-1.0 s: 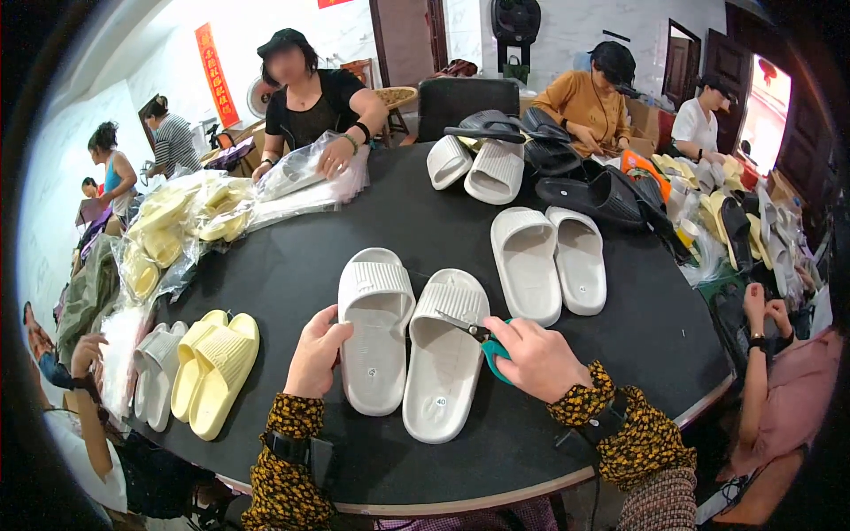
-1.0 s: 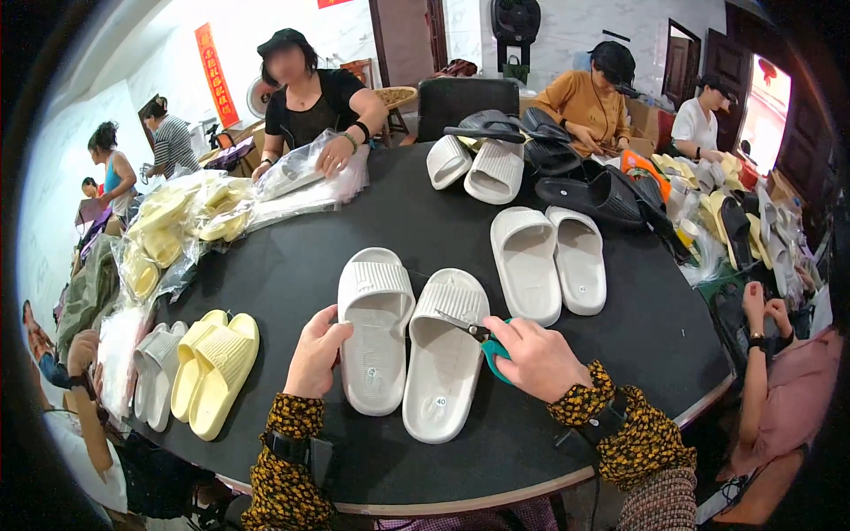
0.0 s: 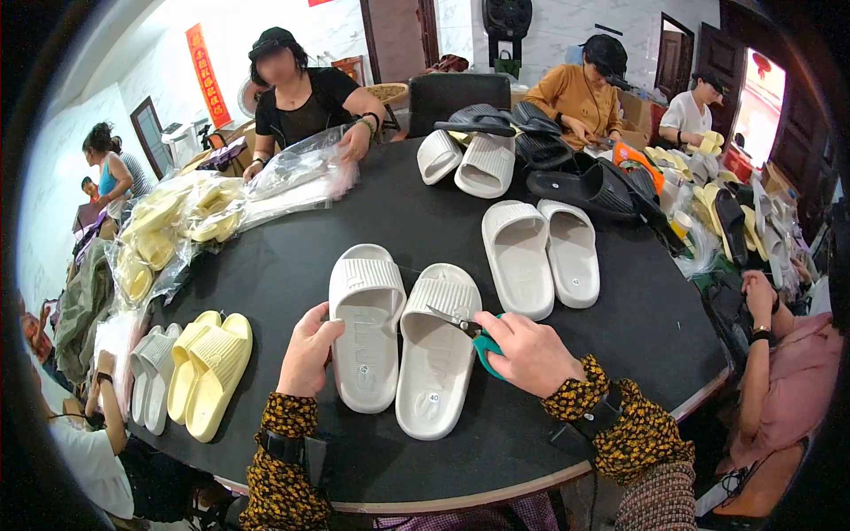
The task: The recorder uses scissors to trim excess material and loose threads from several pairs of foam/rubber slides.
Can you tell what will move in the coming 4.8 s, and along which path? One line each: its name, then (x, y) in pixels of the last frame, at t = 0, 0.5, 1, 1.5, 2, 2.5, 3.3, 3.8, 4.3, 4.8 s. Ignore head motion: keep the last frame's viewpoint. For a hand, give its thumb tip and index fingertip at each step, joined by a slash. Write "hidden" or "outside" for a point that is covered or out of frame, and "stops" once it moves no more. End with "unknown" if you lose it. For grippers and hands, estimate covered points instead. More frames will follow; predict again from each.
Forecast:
green-handled scissors: (473, 329) (476, 328) (478, 321) (472, 324) (483, 310) (494, 308) (499, 301) (489, 306) stops
light grey foam slide: (365, 328) (365, 333) (368, 332) (367, 343) (388, 355) (389, 360) (396, 365) (394, 372) stops
light grey foam slide: (437, 350) (438, 351) (436, 351) (437, 351) (454, 351) (458, 352) (462, 343) (458, 350) stops
left hand: (341, 324)/(345, 304) (335, 329)/(348, 309) (336, 331)/(346, 311) (329, 341)/(335, 316) (347, 337)/(344, 330) (357, 335)/(352, 336) (355, 330)/(352, 337) (353, 328)/(347, 321) (344, 335)/(329, 313) (422, 380)/(423, 344)
right hand: (490, 351)/(483, 316) (492, 347)/(485, 313) (490, 341)/(487, 309) (481, 343)/(478, 315) (489, 329)/(488, 301) (493, 328)/(498, 298) (493, 320)/(500, 290) (489, 329)/(494, 297) stops

